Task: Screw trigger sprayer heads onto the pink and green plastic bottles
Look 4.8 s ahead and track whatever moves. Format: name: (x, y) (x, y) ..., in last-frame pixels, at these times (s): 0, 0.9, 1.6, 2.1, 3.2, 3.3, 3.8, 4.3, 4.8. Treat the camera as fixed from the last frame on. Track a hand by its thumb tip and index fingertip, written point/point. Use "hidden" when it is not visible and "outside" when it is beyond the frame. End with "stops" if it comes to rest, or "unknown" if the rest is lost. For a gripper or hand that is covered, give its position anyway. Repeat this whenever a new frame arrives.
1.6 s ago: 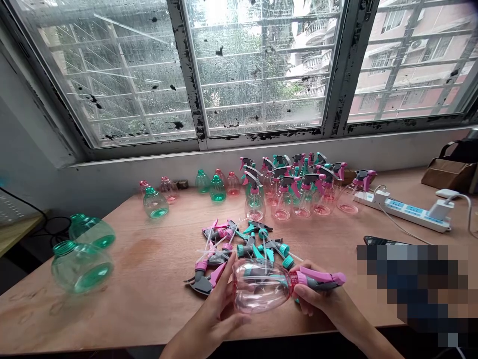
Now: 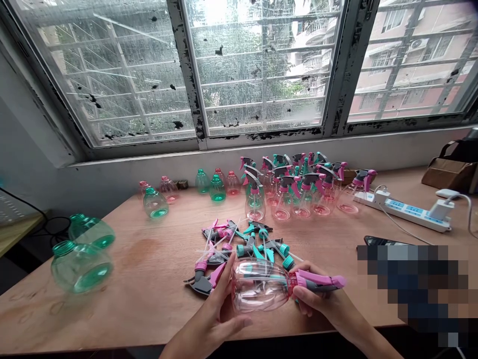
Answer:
left hand: (249, 317)/(230, 253) (248, 319)/(234, 256) (247, 316)/(230, 254) (248, 320)/(232, 254) (250, 319)/(233, 254) (249, 321)/(232, 255) (248, 317)/(229, 254) (245, 308)/(232, 255) (248, 315)/(233, 253)

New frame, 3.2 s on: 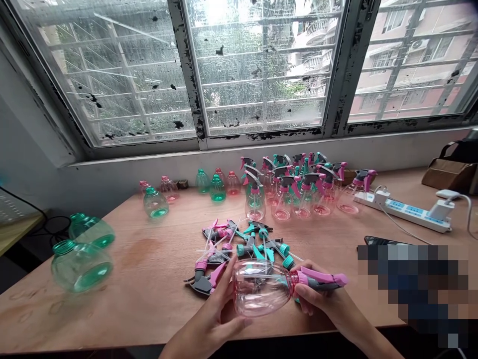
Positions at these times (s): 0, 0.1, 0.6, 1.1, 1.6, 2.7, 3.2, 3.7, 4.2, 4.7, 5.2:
left hand: (250, 318)/(233, 254) (249, 320)/(232, 254) (248, 316)/(230, 253) (245, 307)/(233, 254) (248, 315)/(233, 253) (248, 315)/(232, 254) (247, 318)/(237, 257) stops

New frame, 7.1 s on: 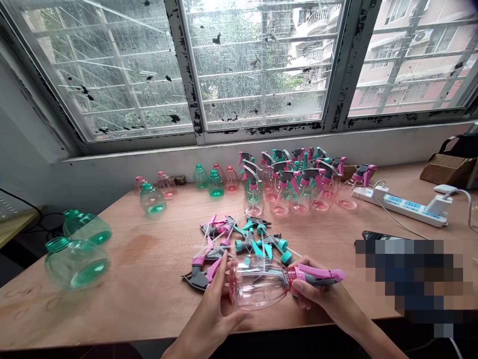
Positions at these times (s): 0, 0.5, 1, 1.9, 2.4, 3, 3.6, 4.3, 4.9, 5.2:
left hand: (250, 311)/(225, 250) (246, 313)/(232, 252) (245, 311)/(235, 252) (245, 315)/(232, 253) (245, 316)/(229, 252) (245, 318)/(233, 254) (244, 315)/(232, 254) (242, 312)/(229, 252) (242, 313)/(231, 253) (240, 314)/(233, 257)

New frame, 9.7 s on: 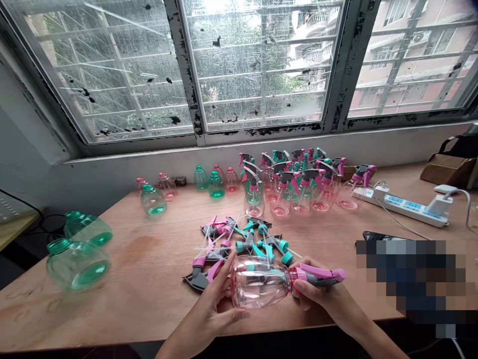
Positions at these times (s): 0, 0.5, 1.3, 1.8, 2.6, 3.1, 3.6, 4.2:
pink and grey trigger sprayer head: (320, 275) (320, 276) (319, 278) (318, 282) (319, 273) (319, 277) (319, 281) (322, 298)
left hand: (247, 309)/(232, 250) (245, 316)/(234, 255) (237, 309)/(230, 254) (240, 318)/(236, 256) (240, 310)/(238, 260) (243, 319)/(234, 258) (242, 319)/(232, 257) (241, 326)/(230, 255)
right hand: (294, 280)/(294, 281) (294, 282)/(295, 281) (293, 285)/(292, 286) (293, 288)/(291, 286) (295, 280)/(297, 290) (293, 285)/(295, 292) (293, 289)/(292, 290) (290, 303)/(286, 285)

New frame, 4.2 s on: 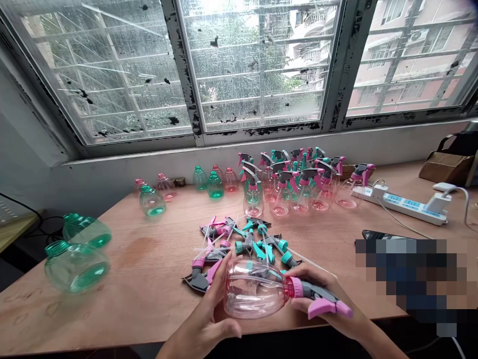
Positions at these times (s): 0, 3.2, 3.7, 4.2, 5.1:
clear pink plastic bottle: (255, 289) (374, 206) stops
pink and grey trigger sprayer head: (321, 298) (385, 179) stops
clear green plastic bottle: (76, 267) (76, 267) (76, 267) (135, 269) (242, 324)
left hand: (241, 327)/(229, 255) (248, 323)/(252, 274) (121, 245)/(101, 226) (149, 253)/(132, 235) outside/(235, 284)

